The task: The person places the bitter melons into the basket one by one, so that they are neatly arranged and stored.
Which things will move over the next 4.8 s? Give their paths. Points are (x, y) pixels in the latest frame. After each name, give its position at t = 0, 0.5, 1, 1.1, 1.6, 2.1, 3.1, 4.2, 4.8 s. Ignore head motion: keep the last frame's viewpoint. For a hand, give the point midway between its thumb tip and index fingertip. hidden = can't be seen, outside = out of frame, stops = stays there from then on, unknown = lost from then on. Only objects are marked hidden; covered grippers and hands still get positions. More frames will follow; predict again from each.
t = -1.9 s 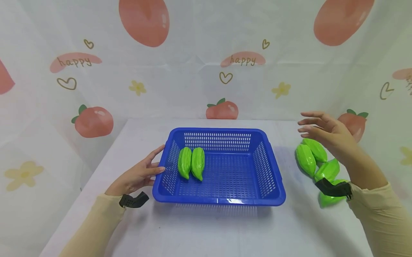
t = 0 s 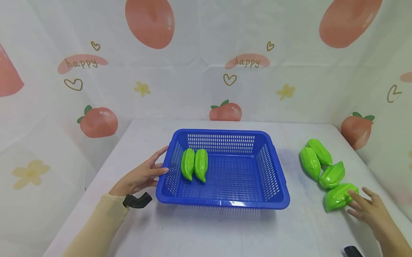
green bitter melon: (341, 197) (341, 197) (340, 196) (340, 196) (343, 197) (347, 189) (309, 140) (232, 135) (220, 147)
right hand: (360, 191) (356, 189) (352, 189) (352, 190) (355, 189) (360, 182) (319, 130) (232, 125) (220, 136)

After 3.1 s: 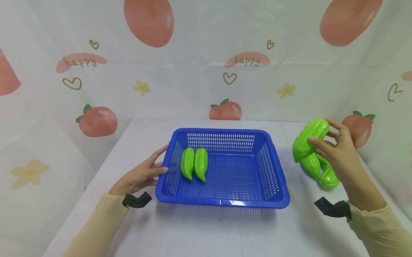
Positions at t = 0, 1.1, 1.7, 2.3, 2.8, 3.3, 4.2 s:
green bitter melon: (310, 139) (232, 135) (220, 146) (216, 161) (215, 163) stops
right hand: (320, 129) (232, 124) (220, 135) (214, 150) (213, 152) stops

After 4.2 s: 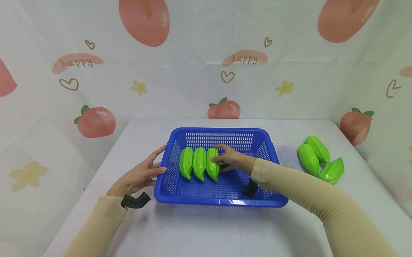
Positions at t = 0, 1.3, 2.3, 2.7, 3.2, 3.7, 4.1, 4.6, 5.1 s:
right hand: (210, 153) (213, 152) (237, 117) (263, 110) (292, 114) (317, 126) (338, 139) (355, 158) (350, 168)

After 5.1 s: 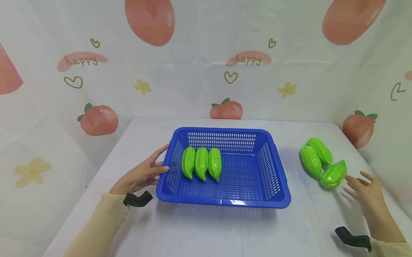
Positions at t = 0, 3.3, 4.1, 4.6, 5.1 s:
green bitter melon: (333, 175) (358, 170) (321, 150) (295, 136) (264, 140)

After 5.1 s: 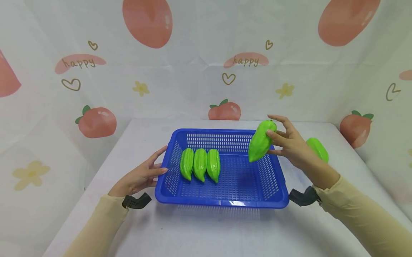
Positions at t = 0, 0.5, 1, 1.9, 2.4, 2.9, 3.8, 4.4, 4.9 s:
green bitter melon: (261, 141) (251, 142) (245, 140) (233, 150) (231, 155) (229, 158) (227, 162) stops
right hand: (267, 124) (253, 126) (244, 128) (233, 138) (231, 145) (229, 148) (226, 152) stops

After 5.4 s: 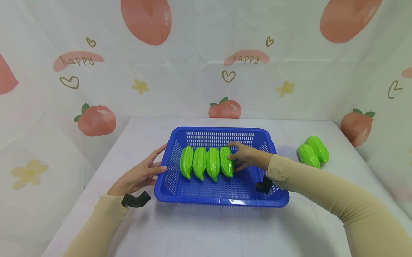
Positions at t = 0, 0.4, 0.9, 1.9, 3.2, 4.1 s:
right hand: (226, 152) (226, 151) (229, 143) (279, 109) (314, 128) (325, 133)

